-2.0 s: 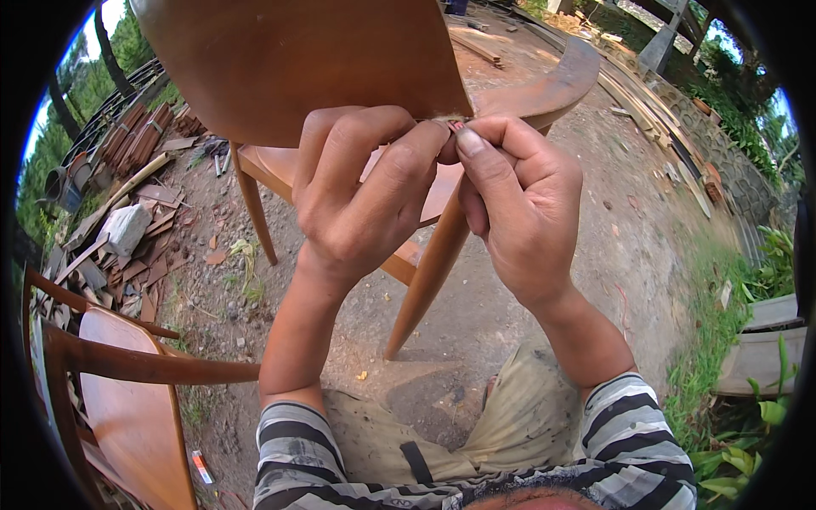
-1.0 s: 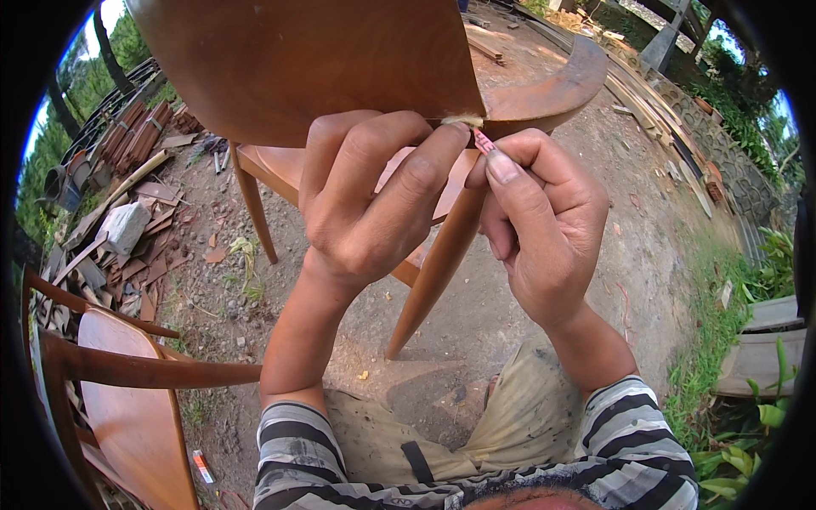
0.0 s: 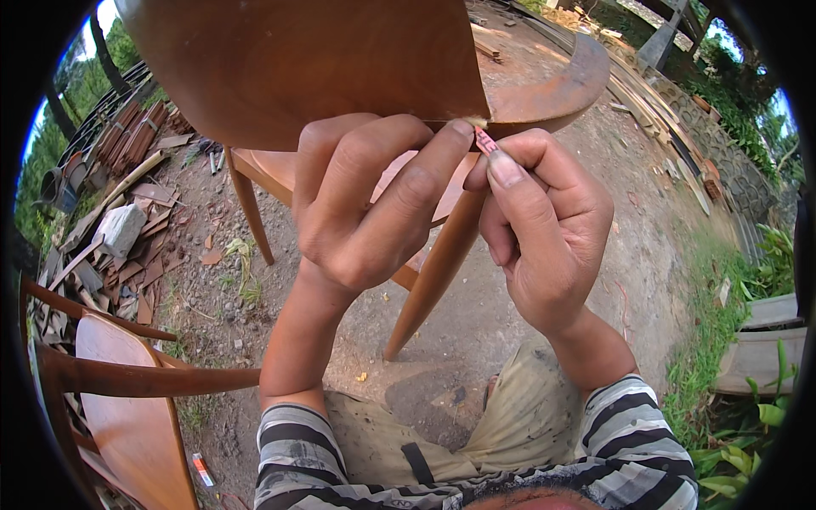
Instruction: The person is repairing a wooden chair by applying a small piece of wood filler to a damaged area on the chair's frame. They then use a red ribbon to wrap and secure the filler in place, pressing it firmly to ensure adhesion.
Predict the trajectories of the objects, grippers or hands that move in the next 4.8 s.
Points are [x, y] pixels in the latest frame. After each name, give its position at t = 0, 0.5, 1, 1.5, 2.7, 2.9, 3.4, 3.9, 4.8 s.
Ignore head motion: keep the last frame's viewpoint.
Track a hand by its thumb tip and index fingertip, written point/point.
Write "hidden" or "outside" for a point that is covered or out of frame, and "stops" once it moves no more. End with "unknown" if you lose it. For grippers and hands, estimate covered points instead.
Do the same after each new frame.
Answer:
red plastic ribbon strip: [486, 142] [481, 131] [486, 138] [475, 129] [473, 138] [471, 136] [481, 137] [464, 136] [457, 126]
left hand: [422, 150]/[465, 130] [438, 165]/[460, 134] [440, 169]/[461, 135] [428, 151]/[456, 136] [425, 152]/[447, 131] [423, 151]/[445, 135] [428, 157]/[451, 132] [413, 140]/[443, 128] [414, 143]/[439, 132]
right hand: [507, 156]/[474, 176] [497, 138]/[468, 154] [508, 156]/[478, 173] [490, 142]/[464, 150] [497, 151]/[465, 171] [493, 151]/[460, 169] [500, 156]/[468, 166] [480, 148]/[456, 166] [475, 136]/[446, 150]

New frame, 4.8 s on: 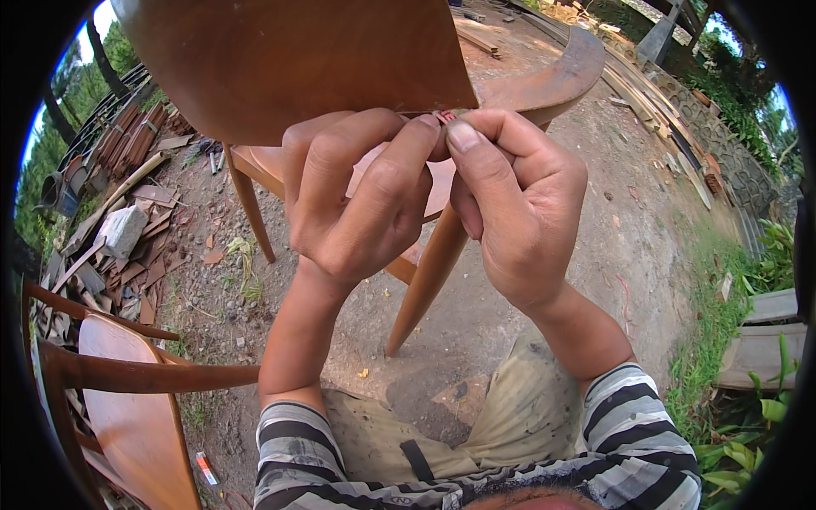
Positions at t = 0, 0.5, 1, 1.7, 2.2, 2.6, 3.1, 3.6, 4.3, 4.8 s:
red plastic ribbon strip: [446, 117] [450, 138] [460, 127] [455, 124] [445, 120] [454, 125] [442, 112] [447, 118] [444, 123] [438, 117]
right hand: [464, 127]/[436, 142] [472, 153]/[449, 187] [481, 142]/[454, 166] [472, 131]/[442, 156] [458, 132]/[436, 162] [473, 137]/[450, 173] [466, 113]/[437, 147] [456, 131]/[434, 163] [458, 137]/[438, 170] [455, 126]/[428, 162]

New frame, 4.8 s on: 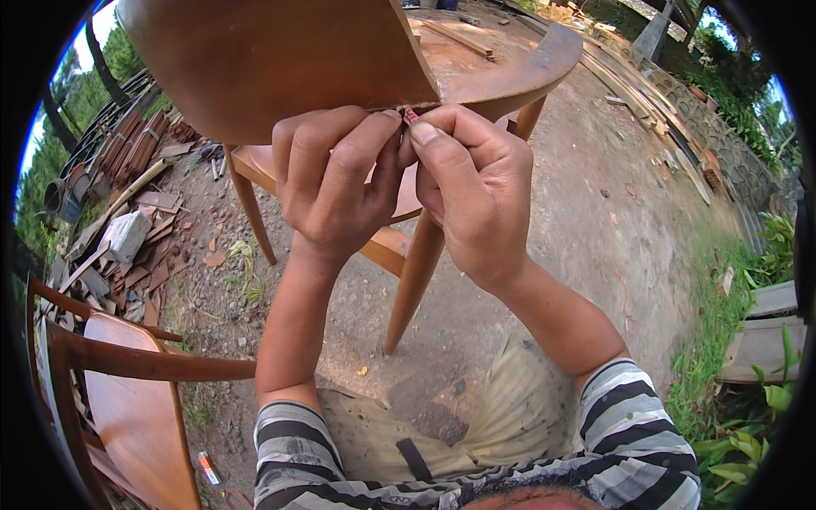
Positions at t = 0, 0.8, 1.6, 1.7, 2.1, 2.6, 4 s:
red plastic ribbon strip: [411, 116] [412, 113] [414, 117] [413, 118] [431, 118] [508, 200] [534, 244]
left hand: [390, 126]/[397, 115] [385, 128]/[399, 116] [389, 129]/[400, 118] [388, 130]/[398, 119] [374, 135]/[396, 123] [328, 139]/[269, 117] [383, 134]/[376, 133]
right hand: [426, 123]/[403, 156] [428, 124]/[408, 154] [425, 127]/[409, 162] [427, 127]/[408, 163] [445, 125]/[424, 160] [534, 154]/[519, 186] [540, 244]/[533, 255]

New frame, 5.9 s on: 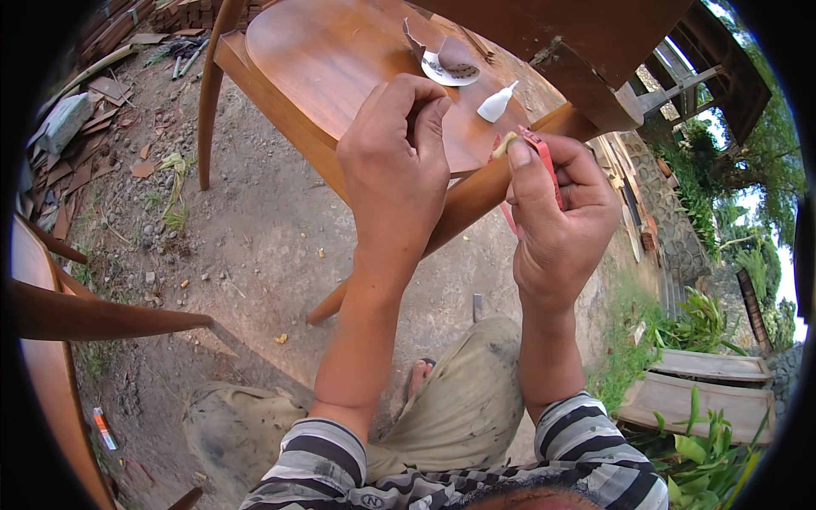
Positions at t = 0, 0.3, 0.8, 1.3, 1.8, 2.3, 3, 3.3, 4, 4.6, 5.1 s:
red plastic ribbon strip: [541, 152] [537, 152] [525, 156] [524, 159] [529, 136] [547, 142] [583, 183] [582, 163] [580, 156] [568, 147] [570, 138]
small yellowish wood filler piece: [505, 143] [499, 139] [488, 142] [490, 139] [523, 75] [507, 64] [518, 62] [518, 61] [521, 61] [526, 59] [530, 59]
left hand: [433, 104]/[428, 102] [371, 110]/[368, 93] [425, 147]/[406, 98] [478, 147]/[473, 138] [519, 88]/[506, 78] [500, 77]/[490, 65] [503, 78]/[496, 68] [505, 75]/[498, 67] [508, 76]/[499, 66] [507, 60]/[505, 64] [509, 58]/[507, 66]
right hand: [514, 145]/[515, 142] [512, 141]/[505, 139] [500, 147]/[500, 143] [496, 146]/[497, 145] [531, 151]/[518, 139] [536, 157]/[538, 151] [545, 118]/[539, 104] [537, 104]/[531, 96] [540, 94]/[533, 97] [531, 85]/[528, 101] [533, 83]/[533, 100]

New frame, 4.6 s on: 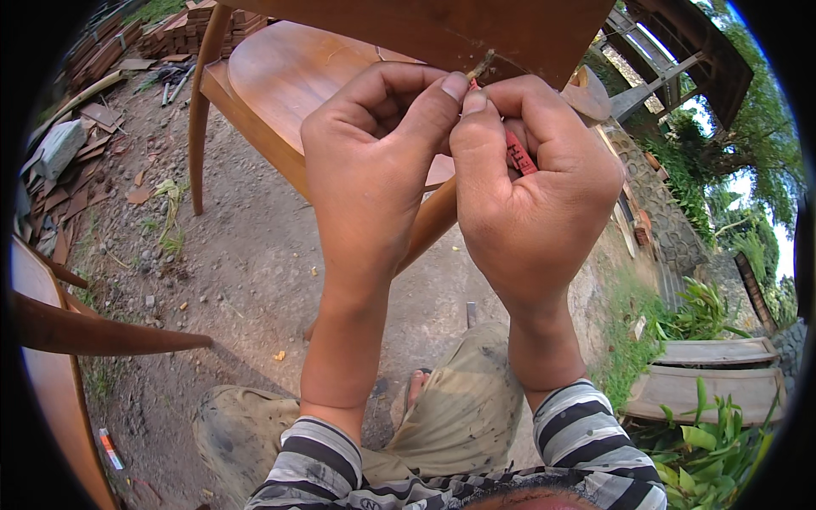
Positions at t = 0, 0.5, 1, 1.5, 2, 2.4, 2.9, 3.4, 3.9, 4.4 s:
red plastic ribbon strip: [518, 152] [520, 143] [521, 158] [520, 150] [535, 171] [522, 156] [524, 147] [530, 160] stops
right hand: [477, 99]/[477, 114] [480, 96]/[482, 113] [480, 113]/[481, 126] [481, 95]/[479, 108] [489, 112]/[491, 126] [480, 103]/[477, 117] [485, 91]/[481, 106] [484, 105]/[478, 118] [488, 98]/[491, 116] [482, 103]/[482, 119]

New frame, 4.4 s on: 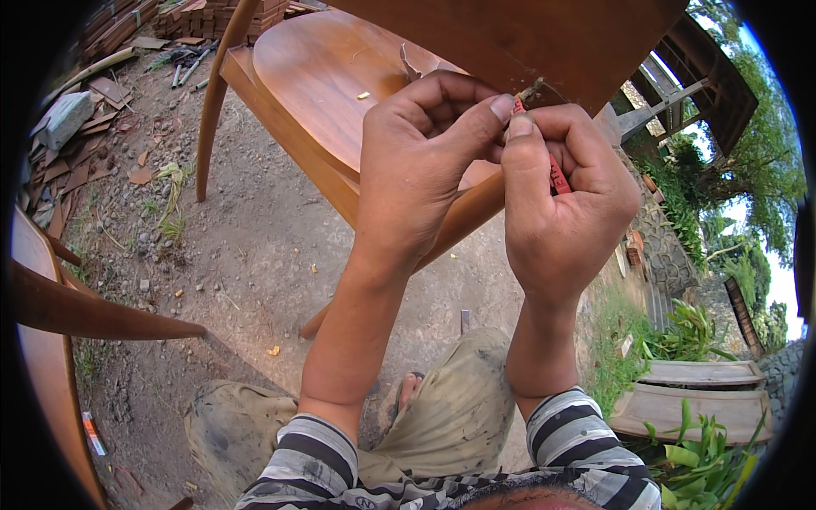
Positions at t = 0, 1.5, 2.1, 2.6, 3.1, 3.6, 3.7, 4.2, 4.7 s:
red plastic ribbon strip: [557, 176] [554, 179] [556, 185] [571, 206] [543, 185] [542, 185] [543, 184] [530, 174] [520, 179]
left hand: [501, 102]/[503, 96] [470, 92]/[498, 98] [508, 96]/[507, 100] [515, 111]/[507, 104] [507, 107]/[503, 99] [505, 105]/[501, 98] [509, 106]/[503, 96] [501, 98]/[502, 101] [497, 97]/[501, 89]
right hand: [523, 122]/[520, 137] [519, 134]/[519, 146] [523, 143]/[524, 152] [534, 152]/[532, 159] [512, 135]/[512, 135] [513, 139]/[513, 137] [512, 139]/[515, 135] [513, 124]/[515, 117] [505, 122]/[512, 109]

